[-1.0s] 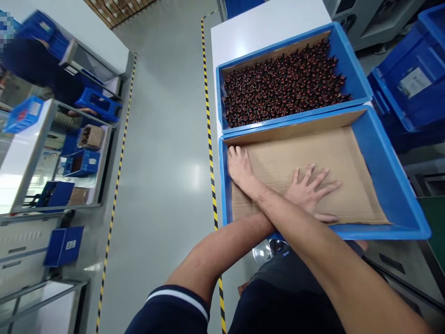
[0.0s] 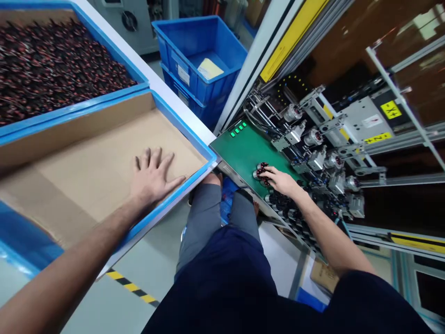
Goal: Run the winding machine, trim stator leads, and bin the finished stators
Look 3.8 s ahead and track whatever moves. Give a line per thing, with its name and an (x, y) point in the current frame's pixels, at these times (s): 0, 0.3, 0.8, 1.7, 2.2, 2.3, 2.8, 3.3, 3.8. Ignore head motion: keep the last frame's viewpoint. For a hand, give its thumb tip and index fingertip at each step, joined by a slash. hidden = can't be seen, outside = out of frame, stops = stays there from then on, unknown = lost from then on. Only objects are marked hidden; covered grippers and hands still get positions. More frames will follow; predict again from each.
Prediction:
copper-wound stator: (260, 175) (260, 176) (203, 171) (150, 135) (142, 133) (143, 132) (144, 131) (197, 145) (256, 173)
copper-wound stator: (239, 165) (228, 159) (200, 146) (143, 123) (134, 121) (136, 121) (137, 121) (192, 130) (256, 163)
left hand: (183, 174)/(171, 154) (180, 168)/(170, 151) (187, 169)/(180, 151) (190, 173)/(193, 157) (190, 173)/(193, 158) (191, 173)/(192, 159) (191, 173)/(193, 159) (187, 173)/(191, 159) (185, 160)/(183, 154)
right hand: (268, 180)/(258, 175) (266, 178)/(257, 176) (219, 162)/(205, 171) (160, 124)/(156, 134) (160, 137)/(149, 130) (155, 141)/(151, 134) (147, 128)/(142, 121) (201, 141)/(193, 133) (259, 170)/(255, 165)

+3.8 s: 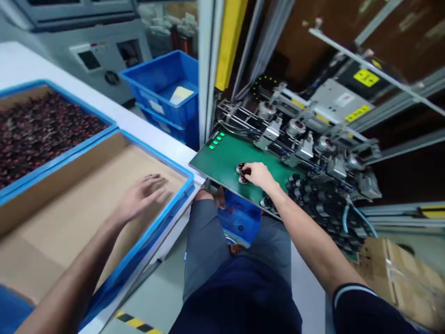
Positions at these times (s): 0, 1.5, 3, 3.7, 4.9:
copper-wound stator: (244, 178) (276, 238) (265, 257) (258, 258) (243, 246)
blue-handled wire cutters: hidden hidden (287, 236) (278, 260) (278, 247)
left hand: (162, 186)/(163, 180) (297, 251)/(281, 230) (280, 275)/(275, 248) (277, 271)/(269, 248) (252, 267)/(248, 234)

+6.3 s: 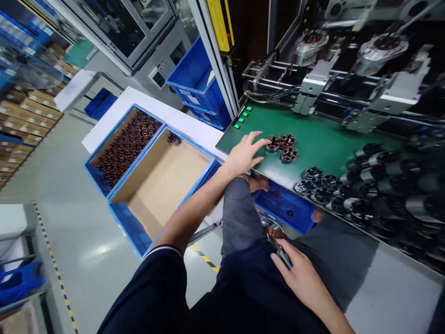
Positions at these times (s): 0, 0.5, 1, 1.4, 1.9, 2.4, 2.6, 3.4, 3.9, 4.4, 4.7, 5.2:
copper-wound stator: (273, 145) (288, 198) (295, 241) (293, 243) (281, 224) (286, 227) (252, 208) (165, 148) (169, 148) stops
copper-wound stator: (289, 155) (289, 155) (289, 155) (289, 155) (289, 155) (289, 155) (289, 155) (289, 155) (288, 153) (294, 223) (288, 224) (287, 227)
blue-handled wire cutters: (280, 250) (344, 257) (363, 264) (364, 271) (301, 255) (304, 255) (309, 247) (293, 255) (287, 247) (352, 243) (328, 231) (331, 236)
left hand: (258, 156)/(265, 143) (297, 212)/(283, 204) (312, 266)/(303, 249) (305, 264)/(294, 257) (298, 238)/(293, 229) (303, 241)/(295, 239) (260, 213)/(256, 210) (175, 139)/(162, 136) (293, 164)/(289, 157) (306, 241)/(298, 233) (298, 241)/(288, 234) (296, 242)/(289, 237)
right hand: (273, 252)/(269, 241) (310, 240)/(307, 231) (311, 251)/(308, 251) (329, 265)/(332, 274) (296, 262)/(295, 259) (297, 256)/(295, 258) (300, 250)/(292, 246) (288, 258)/(282, 251) (285, 251)/(277, 248) (304, 231)/(307, 225) (303, 237)/(302, 241) (298, 237)/(297, 236)

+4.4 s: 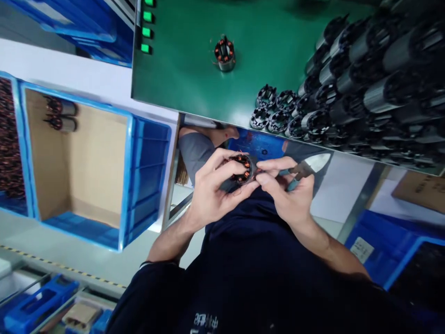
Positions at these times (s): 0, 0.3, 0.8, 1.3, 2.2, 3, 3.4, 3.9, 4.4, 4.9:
copper-wound stator: (243, 169) (237, 173) (239, 174) (238, 178) (237, 169) (67, 153) (59, 136) (62, 138) stops
copper-wound stator: (225, 54) (225, 54) (225, 54) (225, 54) (225, 54) (225, 54) (225, 54) (222, 53) (250, 154) (241, 177)
blue-handled wire cutters: (303, 170) (279, 165) (283, 169) (289, 167) (255, 189) (278, 180) (259, 188) (249, 200) (313, 185) (289, 175)
left hand: (258, 184)/(248, 178) (250, 186)/(239, 183) (250, 187)/(242, 185) (245, 195)/(232, 191) (252, 183)/(251, 170) (77, 153)/(66, 158) (63, 144)/(27, 134) (238, 80)/(223, 53) (263, 185)/(247, 170) (263, 205)/(247, 188)
right hand: (254, 174)/(256, 166) (253, 182)/(255, 185) (249, 183)/(251, 180) (263, 195)/(268, 195) (250, 194)/(248, 192) (271, 186)/(265, 184) (252, 194)/(250, 189) (243, 203)/(239, 203) (268, 179)/(267, 170) (252, 182)/(255, 182)

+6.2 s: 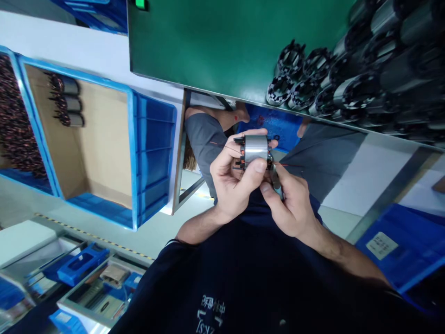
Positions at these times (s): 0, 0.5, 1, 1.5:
copper-wound stator: (254, 151) (204, 143) (72, 145) (56, 136)
blue-handled wire cutters: (274, 176) (283, 161) (272, 171) (259, 179)
left hand: (264, 161)/(255, 161) (204, 142)/(210, 144) (82, 140)/(78, 144) (72, 136)/(27, 132)
right hand: (263, 184)/(263, 186) (272, 168)/(266, 170) (263, 177)/(262, 174) (253, 184)/(252, 178)

